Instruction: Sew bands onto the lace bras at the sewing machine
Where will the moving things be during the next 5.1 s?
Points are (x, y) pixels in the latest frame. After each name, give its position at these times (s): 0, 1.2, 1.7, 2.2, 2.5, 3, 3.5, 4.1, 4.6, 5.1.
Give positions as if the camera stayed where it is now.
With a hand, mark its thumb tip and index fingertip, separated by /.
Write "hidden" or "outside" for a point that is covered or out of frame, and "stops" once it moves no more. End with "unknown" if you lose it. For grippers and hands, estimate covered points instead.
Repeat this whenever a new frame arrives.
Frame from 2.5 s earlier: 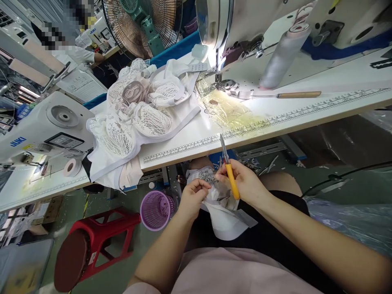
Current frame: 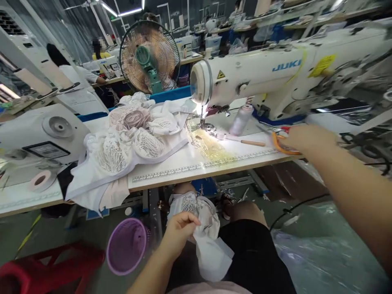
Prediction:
white lace bra: (203, 225) (187, 229) stops
white lace bra: (162, 123) (162, 123) (162, 123) (162, 122) (158, 122) (146, 157) (142, 178) (134, 183) (147, 189) (160, 198)
left hand: (198, 228)/(199, 228) (172, 241)/(168, 244) (171, 195)/(172, 191) (154, 125)/(154, 124) (144, 116)/(149, 114) (121, 190)/(132, 181) (109, 221)/(122, 210) (104, 209)/(106, 204) (105, 203)/(101, 200) (120, 217)/(119, 214)

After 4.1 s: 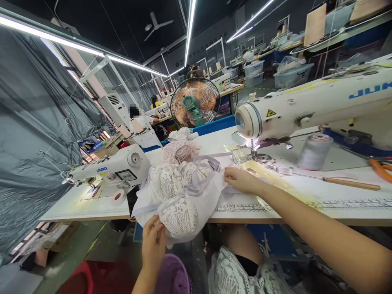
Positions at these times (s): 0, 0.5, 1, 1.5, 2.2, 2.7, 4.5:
white lace bra: (184, 209) (197, 219) (216, 234) (244, 253) (283, 272) outside outside
left hand: (162, 229)/(163, 225) (163, 224)/(159, 219) (178, 242)/(179, 238) outside unknown
right hand: (226, 178)/(228, 184) (277, 212)/(285, 225) (293, 246)/(292, 257) (252, 234)/(247, 239) (283, 244)/(289, 255) outside (302, 291)/outside

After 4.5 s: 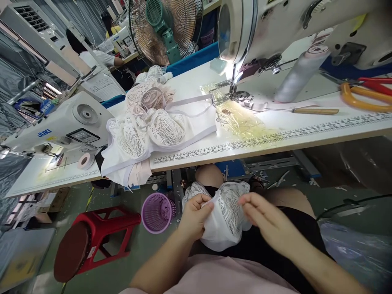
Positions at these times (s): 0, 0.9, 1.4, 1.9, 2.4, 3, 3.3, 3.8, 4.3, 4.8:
left hand: (216, 203)/(212, 204) (214, 211)/(212, 212) (215, 208)/(212, 214) (217, 210)/(216, 214) (217, 210)/(215, 214) (218, 209)/(215, 214) (218, 209)/(216, 214) (218, 209)/(216, 215) (223, 210)/(217, 213) (231, 186)/(224, 187)
right hand: (245, 202)/(238, 206) (224, 220)/(224, 227) (224, 220)/(225, 228) (226, 220)/(228, 228) (226, 221)/(228, 229) (224, 219)/(228, 228) (225, 219)/(228, 228) (225, 220)/(228, 229) (227, 218)/(228, 225) (232, 193)/(236, 199)

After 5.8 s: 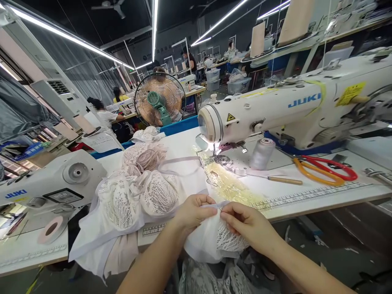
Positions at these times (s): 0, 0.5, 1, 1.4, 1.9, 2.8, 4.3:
right hand: (221, 214)/(225, 221) (222, 215)/(222, 221) (224, 215)/(223, 223) (222, 215)/(225, 223) (224, 218)/(226, 224) (227, 224)/(235, 233) (221, 187)/(221, 190)

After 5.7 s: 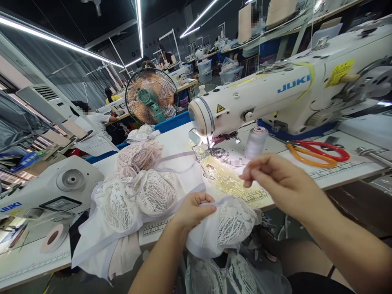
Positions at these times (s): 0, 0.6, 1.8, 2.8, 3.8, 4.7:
white lace bra: (225, 225) (223, 227) (223, 228) (223, 228) (220, 228) (255, 274)
left hand: (219, 209)/(214, 207) (218, 208)/(214, 205) (219, 208)/(214, 205) (219, 209)/(214, 205) (217, 207)/(214, 209) outside
right hand: (250, 171)/(250, 170) (229, 210)/(226, 216) (229, 208)/(228, 218) (230, 206)/(229, 217) (228, 205)/(231, 217) outside

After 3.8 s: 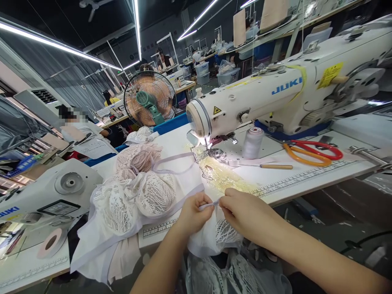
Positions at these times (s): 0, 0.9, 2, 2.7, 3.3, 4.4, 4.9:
white lace bra: (219, 229) (254, 274) hidden (218, 207) (223, 195) (222, 183) hidden
left hand: (216, 208)/(213, 210) outside unknown
right hand: (227, 206)/(230, 217) outside unknown

